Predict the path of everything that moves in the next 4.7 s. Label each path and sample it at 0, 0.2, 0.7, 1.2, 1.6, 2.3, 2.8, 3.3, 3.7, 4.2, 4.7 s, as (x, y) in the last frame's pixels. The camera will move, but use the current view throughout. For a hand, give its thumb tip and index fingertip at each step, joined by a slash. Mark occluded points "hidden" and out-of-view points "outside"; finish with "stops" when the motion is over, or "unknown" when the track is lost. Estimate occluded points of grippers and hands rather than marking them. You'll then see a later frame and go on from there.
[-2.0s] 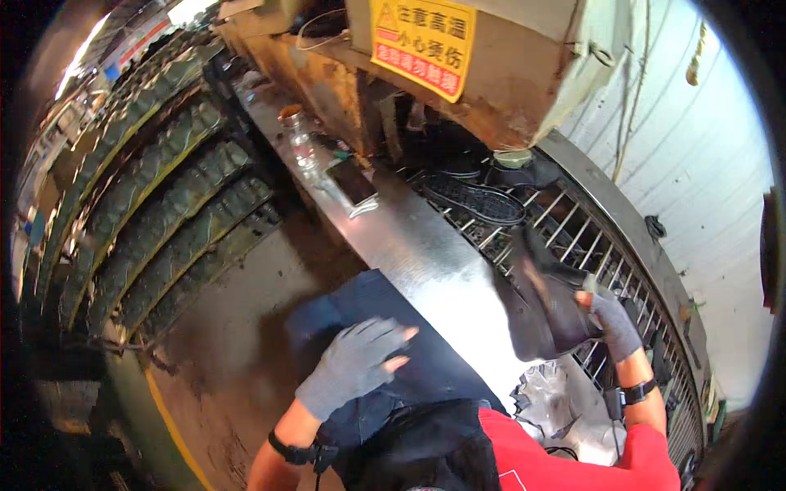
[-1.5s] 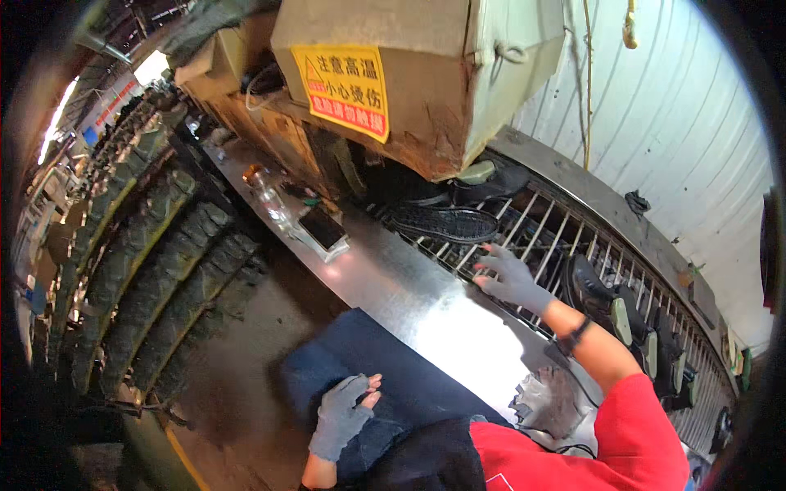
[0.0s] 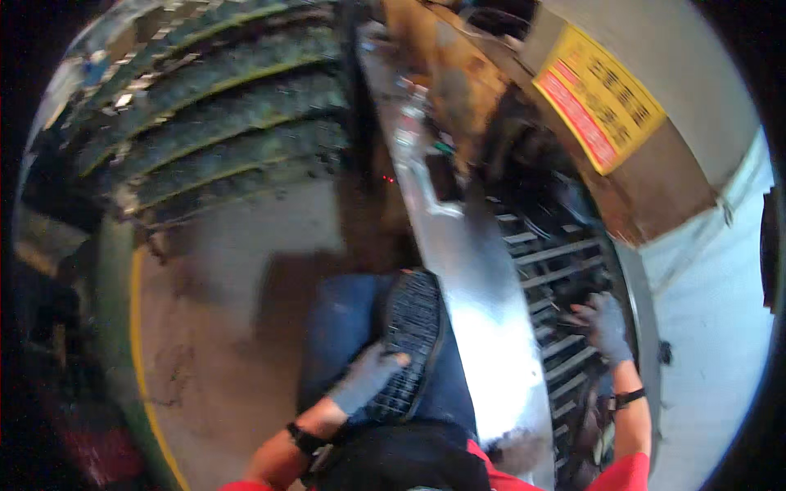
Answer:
black rubber sole: (407, 344) (401, 346) (407, 345) (437, 333) (419, 328) (380, 315) (398, 281) (374, 290) (355, 341) (370, 348) (462, 322)
black leather shoe upper on last: (580, 314) (579, 303) (571, 323) (402, 379) (444, 360) (446, 347) (421, 365) (384, 371) (351, 414) (366, 414) (468, 411)
left hand: (407, 358)/(411, 352) (397, 358)/(396, 346) (388, 347)/(377, 323) (341, 294)/(386, 253) (394, 280)/(403, 252) (332, 238)/(383, 221) (360, 262)/(413, 246) (381, 401)/(349, 271) (295, 404)/(309, 297) (325, 405)/(344, 317) (464, 404)/(467, 320)
right hand: (584, 323)/(582, 311) (605, 324)/(617, 307) (590, 331)/(583, 326) (480, 358)/(448, 343) (480, 359)/(440, 360) (485, 335)/(433, 339) (462, 345)/(420, 347) (422, 354)/(398, 376) (412, 377)/(431, 382) (421, 409)/(407, 362) (468, 390)/(470, 296)

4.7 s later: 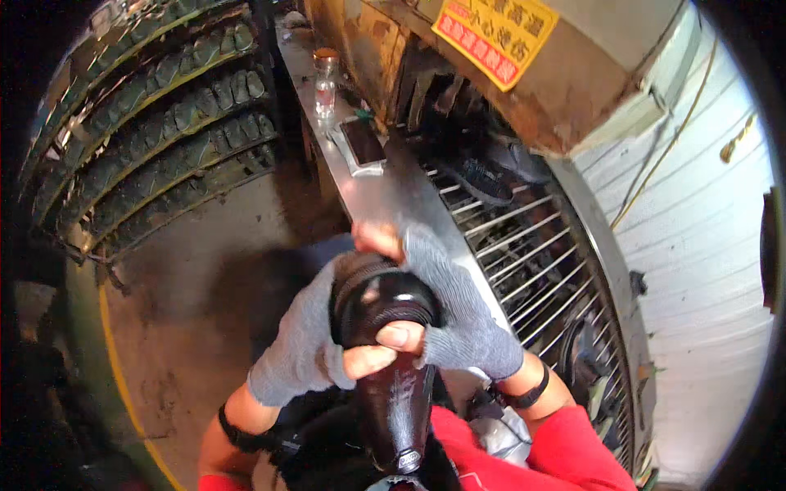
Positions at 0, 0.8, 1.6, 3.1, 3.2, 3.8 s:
black rubber sole: (372, 265) (343, 308) (331, 323) (337, 304) (333, 302) (310, 287)
black leather shoe upper on last: (391, 362) (395, 328) hidden (310, 253) (311, 251) (385, 292)
left hand: (387, 355)/(383, 265) (374, 345)/(297, 276) (316, 379)/(343, 366) (311, 292)/(301, 256) (307, 294)/(298, 253) (420, 413)/(480, 386)
right hand: (382, 336)/(364, 230) (450, 352)/(416, 320) (347, 298)/(348, 260) (333, 264)/(330, 246) (331, 260)/(325, 246) (479, 287)/(434, 303)

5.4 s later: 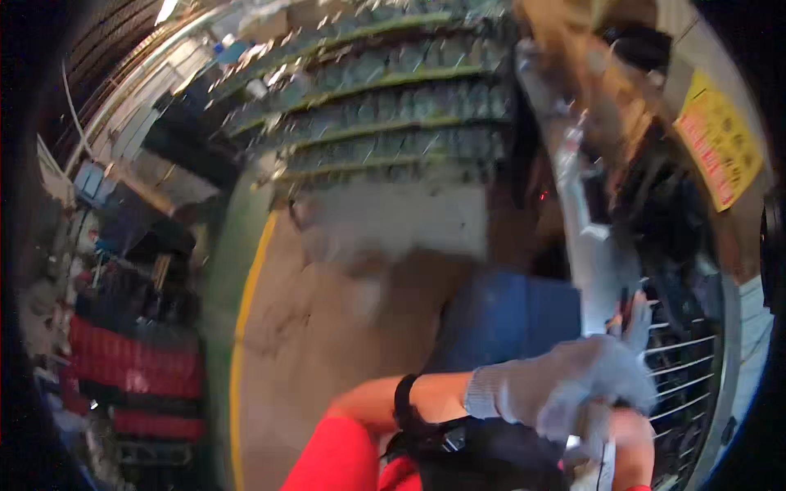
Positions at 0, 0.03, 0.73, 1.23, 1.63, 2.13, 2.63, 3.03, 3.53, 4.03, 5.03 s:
black rubber sole: (663, 295) (663, 295) (637, 377) (523, 352) (531, 348) (528, 350) (538, 354) (552, 334) (570, 306) stops
black leather shoe upper on last: (705, 286) (705, 286) (705, 286) (705, 286) (702, 314) (677, 367) (653, 387) (538, 368) (541, 387) (537, 385) (529, 372)
left hand: (616, 420)/(608, 408) (613, 393)/(603, 387) (550, 394)/(577, 343) (524, 347)/(526, 339) (527, 343)/(532, 334) (524, 342)/(530, 336) (537, 330)/(535, 303) (531, 282)/(553, 265) (522, 369)/(591, 312) (521, 265)/(575, 304) (506, 290)/(572, 323)
right hand: (621, 317)/(641, 295) (624, 315)/(643, 293) (631, 370)/(630, 377) (652, 291)/(670, 258) (688, 311)/(693, 292) (691, 372)/(706, 362) (664, 406)/(656, 394) (587, 371)/(560, 352) (580, 367)/(506, 371) (584, 362)/(527, 361) (581, 375)/(535, 358)

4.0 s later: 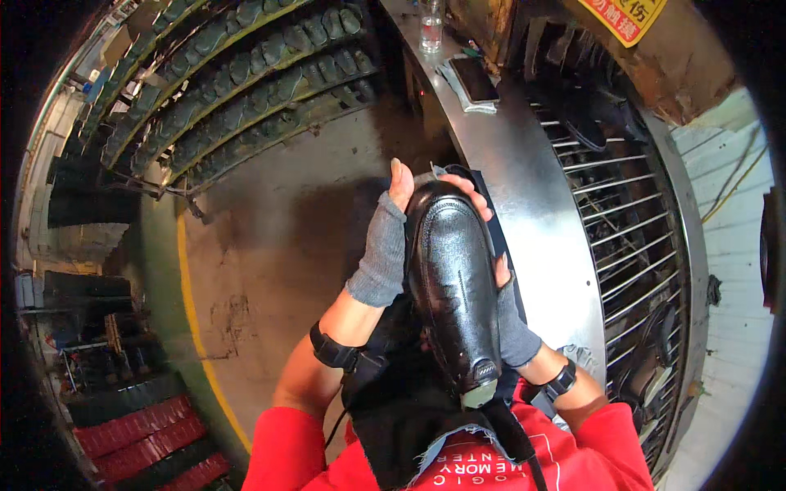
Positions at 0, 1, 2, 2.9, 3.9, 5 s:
black rubber sole: (460, 189) (460, 189) (407, 189) (424, 166) (429, 202) (433, 220)
black leather shoe upper on last: (454, 288) (425, 277) (495, 234) (449, 245) (426, 283) (480, 253)
left hand: (376, 162)/(459, 185) (364, 195)/(464, 208) (348, 126)/(402, 104) (377, 167)/(436, 144) (381, 282)/(392, 197) (478, 225)/(399, 155)
right hand: (504, 247)/(438, 264) (495, 265)/(442, 259) (533, 220)/(476, 232) (510, 240)/(464, 253) (488, 284)/(467, 234) (539, 313)/(513, 247)

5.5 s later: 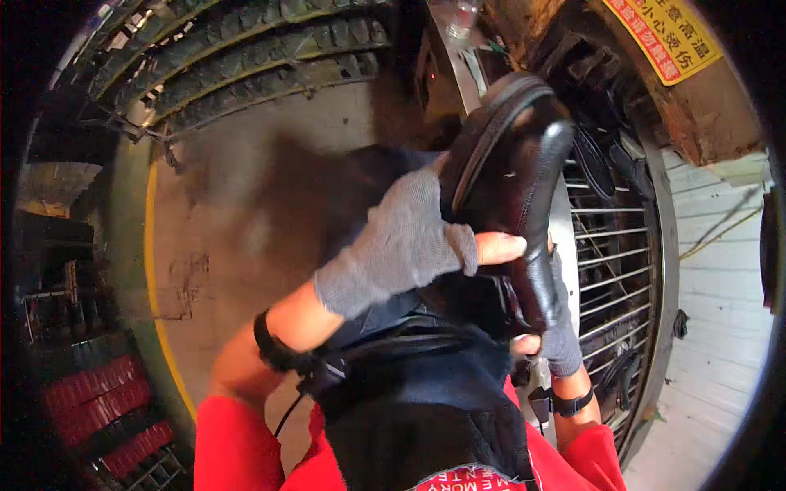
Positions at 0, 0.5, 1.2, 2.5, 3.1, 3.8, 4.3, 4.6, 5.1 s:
black rubber sole: (481, 141) (438, 236) (458, 286) (512, 353) hidden hidden hidden hidden hidden
black leather shoe upper on last: (522, 215) (485, 212) (443, 209) (541, 269) hidden hidden hidden hidden hidden
black rubber sole: (592, 160) (592, 160) (592, 160) (592, 160) (592, 160) (592, 160) (600, 221) (584, 211) (450, 233)
black leather shoe upper on last: (631, 160) (631, 160) (631, 160) (631, 160) (631, 160) (631, 160) (631, 160) (631, 160) (627, 200)
left hand: (523, 256)/(497, 153) (406, 233)/(429, 200) (430, 319)/(447, 261) (504, 306)/(553, 204) (569, 470)/(613, 440) (548, 420)/(599, 382) (467, 257)/(475, 227) (510, 251)/(509, 208) (429, 250)/(434, 242)
right hand: (521, 349)/(538, 226) (475, 180)/(473, 159) (488, 306)/(484, 256) (577, 217)/(527, 221) (632, 361)/(638, 352) (565, 179)/(584, 158) (588, 267)/(601, 264) (650, 200)/(605, 210) (607, 169)/(618, 149)

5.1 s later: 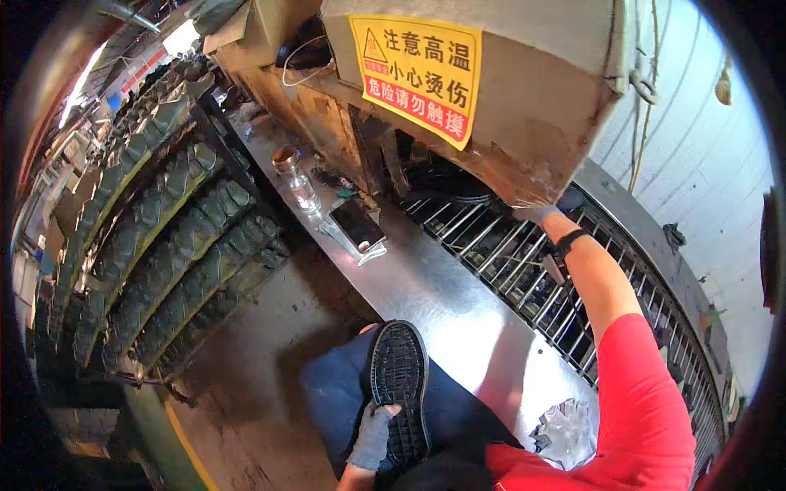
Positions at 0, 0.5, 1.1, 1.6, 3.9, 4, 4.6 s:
black rubber sole: (399, 393) (400, 394) (391, 417) (392, 362) hidden hidden hidden
black leather shoe upper on last: (542, 225) (552, 267) (521, 332) (401, 425) (361, 470) (365, 468) (405, 446)
left hand: (396, 408)/(399, 396) (396, 409)/(400, 395) (360, 394)/(350, 363) (308, 380)/(345, 342) (304, 468)/(311, 395) (305, 461)/(316, 391) (404, 445)/(333, 377)
right hand: (505, 206)/(502, 179) (578, 303)/(563, 299) (555, 350)/(528, 326) (430, 414)/(409, 421) (414, 443)/(378, 418) (415, 439)/(380, 413) (441, 457)/(411, 360)

